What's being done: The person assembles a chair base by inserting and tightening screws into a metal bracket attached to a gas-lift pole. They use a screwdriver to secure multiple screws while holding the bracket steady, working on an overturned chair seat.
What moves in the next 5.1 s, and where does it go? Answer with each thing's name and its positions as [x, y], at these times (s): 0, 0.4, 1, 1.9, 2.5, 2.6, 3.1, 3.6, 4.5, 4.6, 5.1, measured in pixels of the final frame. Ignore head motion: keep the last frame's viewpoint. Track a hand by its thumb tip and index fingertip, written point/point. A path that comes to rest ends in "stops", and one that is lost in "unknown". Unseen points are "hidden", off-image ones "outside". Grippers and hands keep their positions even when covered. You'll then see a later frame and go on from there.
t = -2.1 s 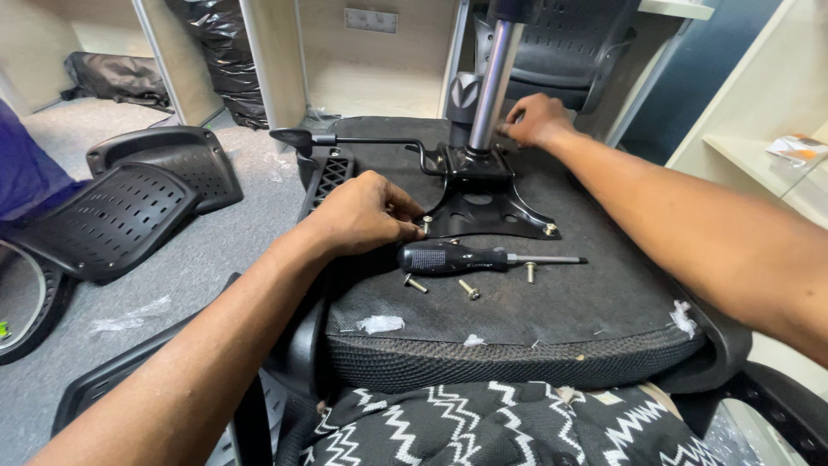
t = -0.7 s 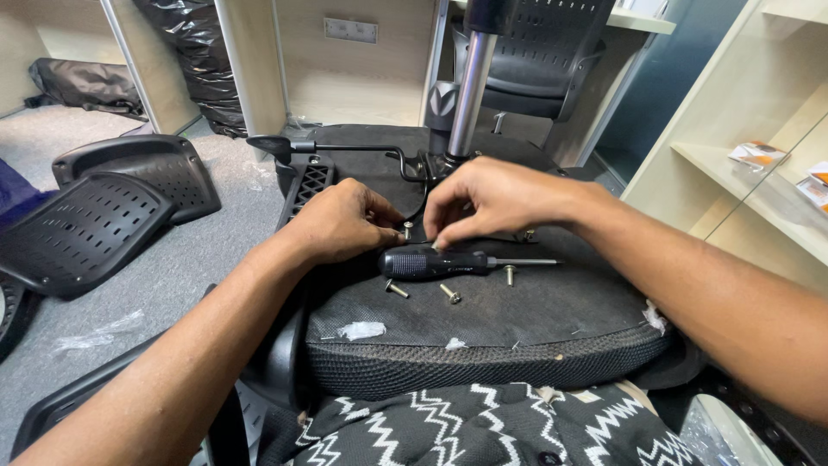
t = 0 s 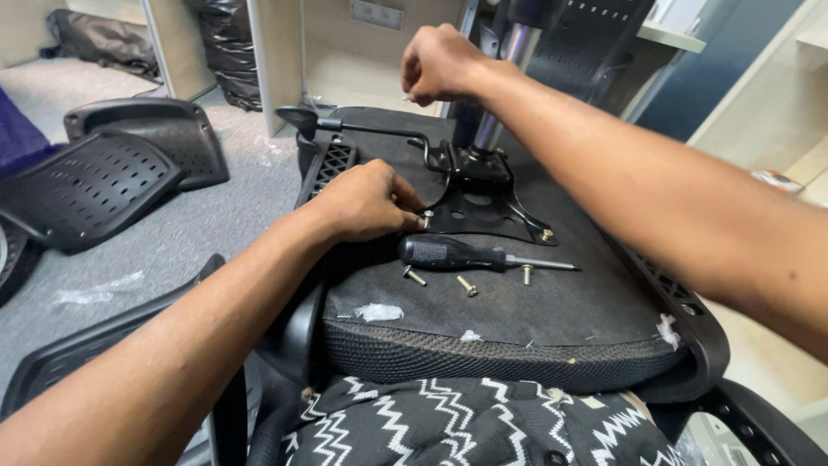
silver screw: [410, 98] [417, 129] hidden hidden hidden hidden hidden hidden hidden hidden hidden
right hand: [414, 97]/[410, 88] [427, 131]/[418, 123] [421, 126]/[407, 122] [415, 126]/[400, 122] [415, 124]/[407, 122] [420, 124]/[411, 122] [417, 125]/[411, 123] [420, 124]/[413, 122] [416, 127]/[409, 123] [413, 127]/[410, 123] [411, 131]/[419, 123]

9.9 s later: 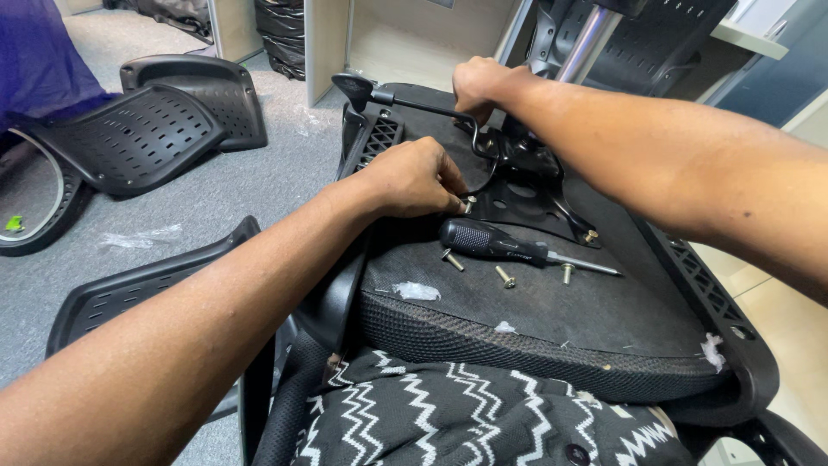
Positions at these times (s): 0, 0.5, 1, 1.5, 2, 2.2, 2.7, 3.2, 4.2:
black-handled screwdriver: [517, 247] [517, 247] [517, 247] [525, 250] [548, 128] [533, 113] [524, 70] [512, 71] [510, 89]
left hand: [456, 211]/[457, 191] [454, 208]/[459, 191] [455, 200]/[460, 187] [460, 186]/[468, 166] [458, 159]/[468, 161] [463, 149]/[473, 153] [468, 153]/[476, 149] [482, 179]/[483, 169] [491, 185]/[488, 181]
right hand: [467, 120]/[473, 110] [458, 50]/[467, 52] [576, 250]/[550, 216] [575, 258]/[557, 226] [579, 174]/[564, 145] [556, 156]/[544, 130] [532, 111]/[518, 99] [521, 115]/[509, 100] [516, 127]/[511, 104]

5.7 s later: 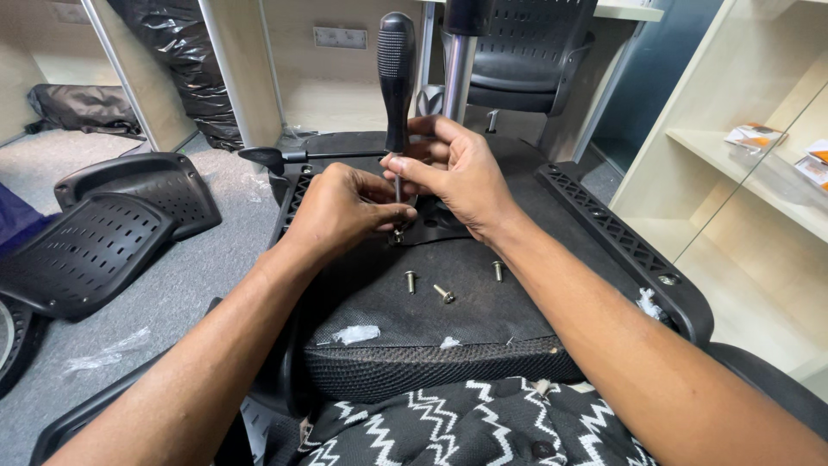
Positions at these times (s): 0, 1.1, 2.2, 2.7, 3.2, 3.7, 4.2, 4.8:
right hand: [399, 162]/[400, 130] [394, 169]/[390, 149] [393, 172]/[395, 145] [393, 167]/[391, 144] [397, 168]/[396, 142] [395, 173]/[397, 146] [389, 176]/[393, 155] [391, 174]/[393, 144]

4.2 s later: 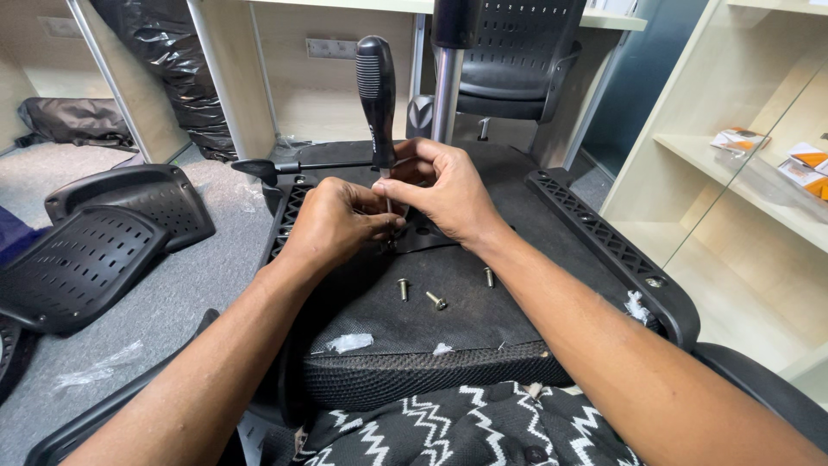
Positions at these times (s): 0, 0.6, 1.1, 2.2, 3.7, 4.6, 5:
right hand: [379, 187]/[383, 166] [381, 185]/[382, 155] [381, 184]/[381, 165] [377, 186]/[375, 169] [377, 144]/[369, 123] [372, 151]/[364, 130] [365, 159]/[367, 139]

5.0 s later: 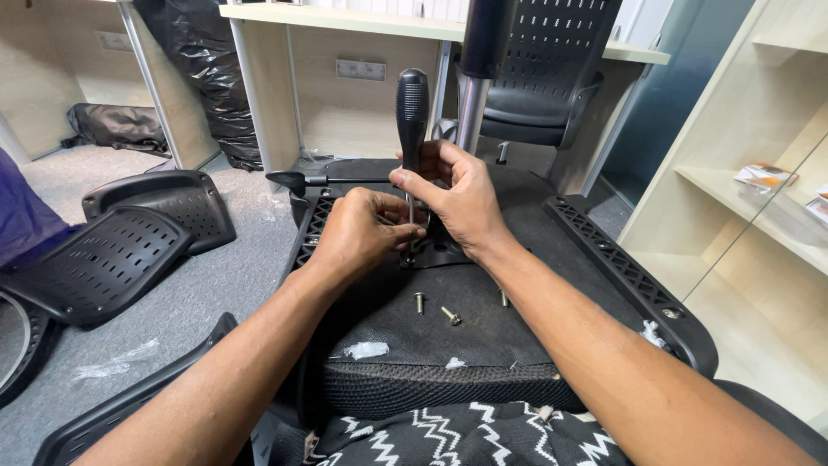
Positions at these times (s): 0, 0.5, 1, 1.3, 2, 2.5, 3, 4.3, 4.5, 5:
left hand: [420, 229]/[417, 220] [420, 233]/[415, 220] [417, 232]/[417, 223] [417, 231]/[420, 219] [418, 232]/[412, 224] [420, 231]/[418, 220] [420, 234]/[420, 223] [423, 243]/[415, 228] [418, 234]/[408, 212] [393, 200]/[398, 193]
right hand: [396, 177]/[399, 159] [401, 177]/[401, 157] [398, 184]/[399, 166] [405, 180]/[398, 163] [403, 184]/[400, 170] [409, 177]/[401, 166] [408, 179]/[399, 164] [406, 182]/[404, 167] [407, 182]/[409, 170] [407, 181]/[413, 173]

